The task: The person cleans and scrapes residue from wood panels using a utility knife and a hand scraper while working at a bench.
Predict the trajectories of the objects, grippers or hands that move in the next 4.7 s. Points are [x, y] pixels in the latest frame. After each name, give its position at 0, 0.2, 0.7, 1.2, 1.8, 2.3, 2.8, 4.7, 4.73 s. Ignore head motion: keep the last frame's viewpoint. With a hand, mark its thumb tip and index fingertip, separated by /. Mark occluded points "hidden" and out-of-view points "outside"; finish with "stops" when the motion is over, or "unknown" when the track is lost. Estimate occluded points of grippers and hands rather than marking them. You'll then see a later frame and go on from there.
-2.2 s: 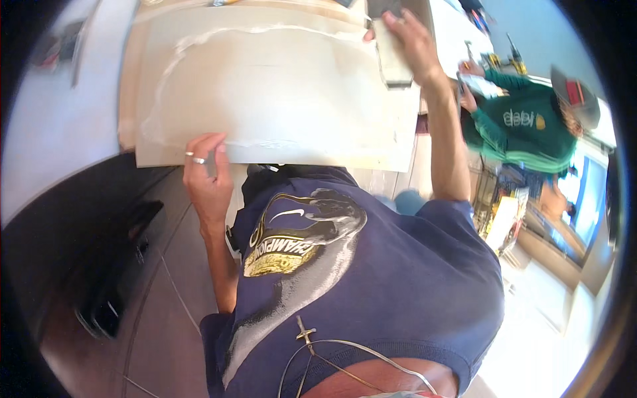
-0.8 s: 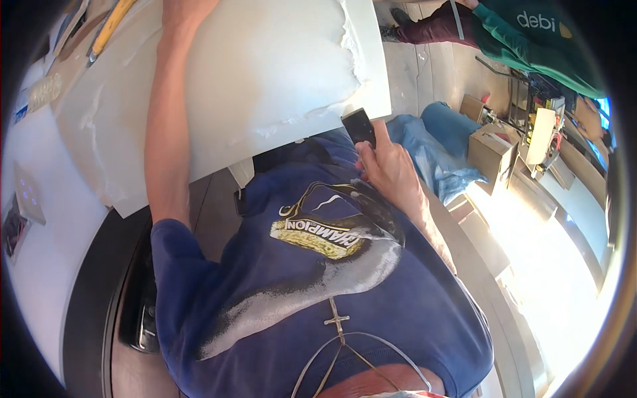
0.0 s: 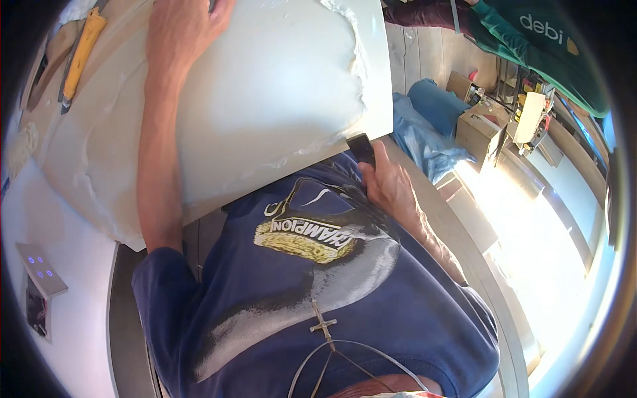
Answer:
flat dark hand scraper with taped grip: [366, 159] [366, 161] [369, 160] [372, 156] [377, 152] [380, 144] [377, 139] [371, 134] [370, 135]
right hand: [363, 166]/[371, 149] [361, 167]/[368, 153] [365, 167]/[371, 153] [372, 164]/[381, 152] [374, 161]/[383, 149] [377, 153]/[386, 143] [376, 152]/[384, 138] [394, 152]/[380, 136] [394, 153]/[379, 136]

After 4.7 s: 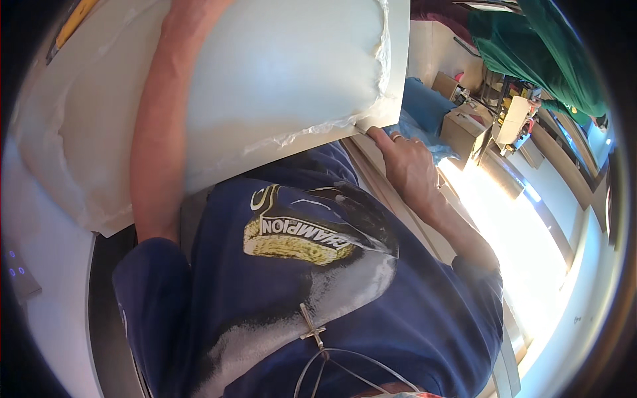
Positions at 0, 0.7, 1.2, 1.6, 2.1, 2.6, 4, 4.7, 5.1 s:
flat dark hand scraper with taped grip: [364, 128] [375, 136] [377, 136] [366, 122] [377, 129] [374, 123] [377, 144] [393, 136] [376, 132]
right hand: [388, 148]/[374, 130] [387, 153]/[379, 133] [389, 153]/[380, 133] [385, 146]/[377, 126] [382, 139]/[385, 128] [377, 137]/[379, 125] [388, 160]/[383, 146] [392, 144]/[395, 133] [379, 141]/[382, 133]

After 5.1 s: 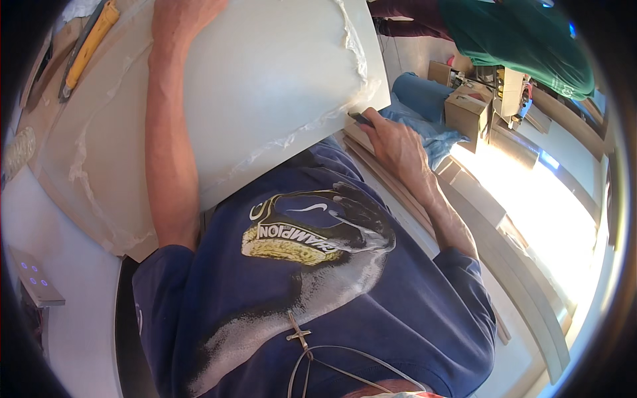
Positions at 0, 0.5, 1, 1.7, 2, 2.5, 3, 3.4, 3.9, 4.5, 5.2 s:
flat dark hand scraper with taped grip: [362, 119] [365, 129] [362, 128] [372, 163] [368, 163] [366, 138] [362, 121] [344, 92] [315, 66] [306, 44] [284, 43]
left hand: outside outside outside outside outside outside outside outside outside [141, 125]/[130, 135] [133, 99]/[125, 108]
right hand: [367, 128]/[369, 119] [369, 137]/[371, 129] [376, 139]/[370, 127] [365, 139]/[368, 130] [361, 139]/[363, 132] [361, 143]/[367, 131] [360, 131]/[364, 120] [350, 100]/[346, 88] [323, 72]/[317, 61] [315, 51]/[309, 40] [299, 40]/[282, 33]

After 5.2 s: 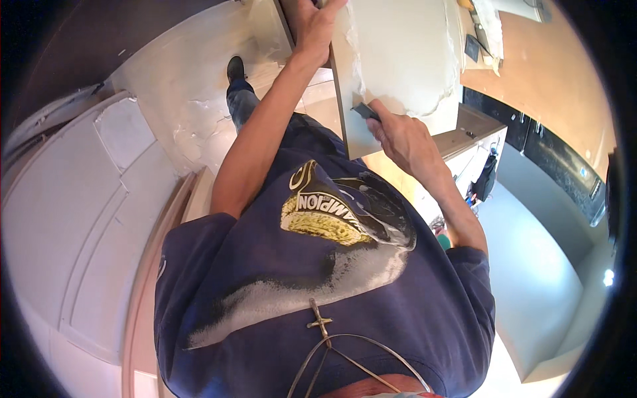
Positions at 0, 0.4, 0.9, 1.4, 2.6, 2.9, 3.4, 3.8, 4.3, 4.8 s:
flat dark hand scraper with taped grip: [367, 113] [366, 116] [361, 115] [359, 113] [365, 120] [364, 120] [358, 118] [371, 116] [393, 139] [393, 119]
left hand: outside [343, 1]/outside [347, 2]/outside [346, 1]/outside [344, 0]/outside [347, 3]/outside [346, 4]/outside outside outside [299, 18]/outside
right hand: [372, 124]/[375, 111] [370, 125]/[372, 115] [367, 125]/[371, 116] [366, 125]/[367, 110] [365, 127]/[370, 120] [364, 129]/[370, 117] [361, 130]/[364, 113] [372, 122]/[376, 112] [389, 124]/[391, 120] [404, 92]/[394, 93]

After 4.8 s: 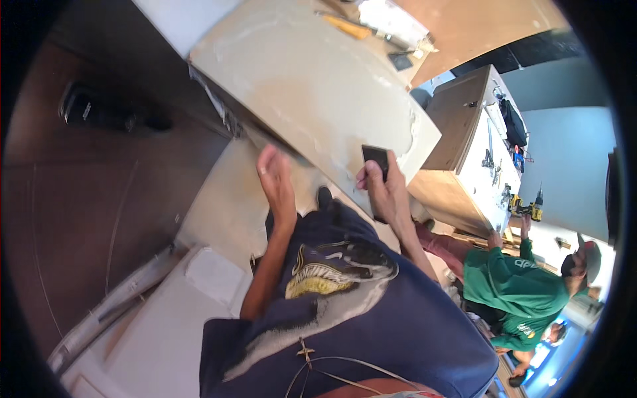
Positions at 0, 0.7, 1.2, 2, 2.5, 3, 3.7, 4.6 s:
flat dark hand scraper with taped grip: [378, 181] [318, 128] [310, 94] hidden hidden hidden hidden hidden
yellow utility knife: [345, 27] [345, 27] [339, 20] [420, 212] [391, 203] [377, 196] [371, 190] [369, 187]
left hand: [284, 161]/[272, 148] [311, 150]/[312, 145] [302, 113]/[302, 107] [324, 45]/[324, 36] [271, 63]/[268, 55] [256, 79]/[255, 72] [261, 79]/[261, 71] [269, 94]/[252, 83]
right hand: [370, 161]/[369, 163] [360, 55]/[363, 44] [353, 32]/[349, 19] [418, 221]/[417, 209] [395, 216]/[394, 199] [392, 208]/[379, 186] [397, 213]/[377, 186] [399, 204]/[377, 183]

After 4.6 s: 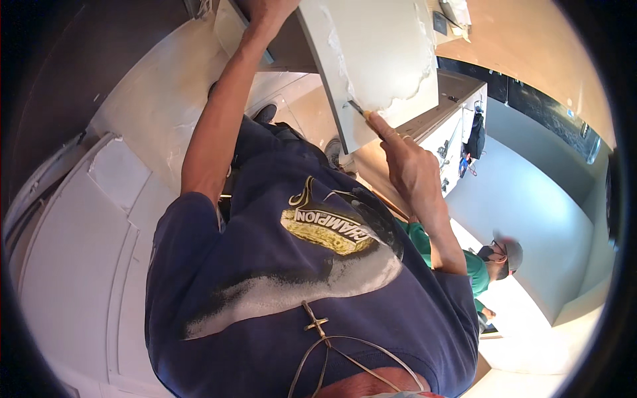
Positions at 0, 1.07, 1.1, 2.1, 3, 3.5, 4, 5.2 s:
yellow utility knife: [367, 116] [360, 119] [360, 119] [358, 117] [341, 114] [343, 112] [349, 119] [356, 140]
right hand: [385, 150]/[375, 117] [390, 150]/[371, 117] [390, 151]/[371, 117] [389, 150]/[370, 115] [374, 130]/[348, 100] [387, 126]/[357, 103] [391, 136]/[361, 111] [389, 166]/[368, 133]

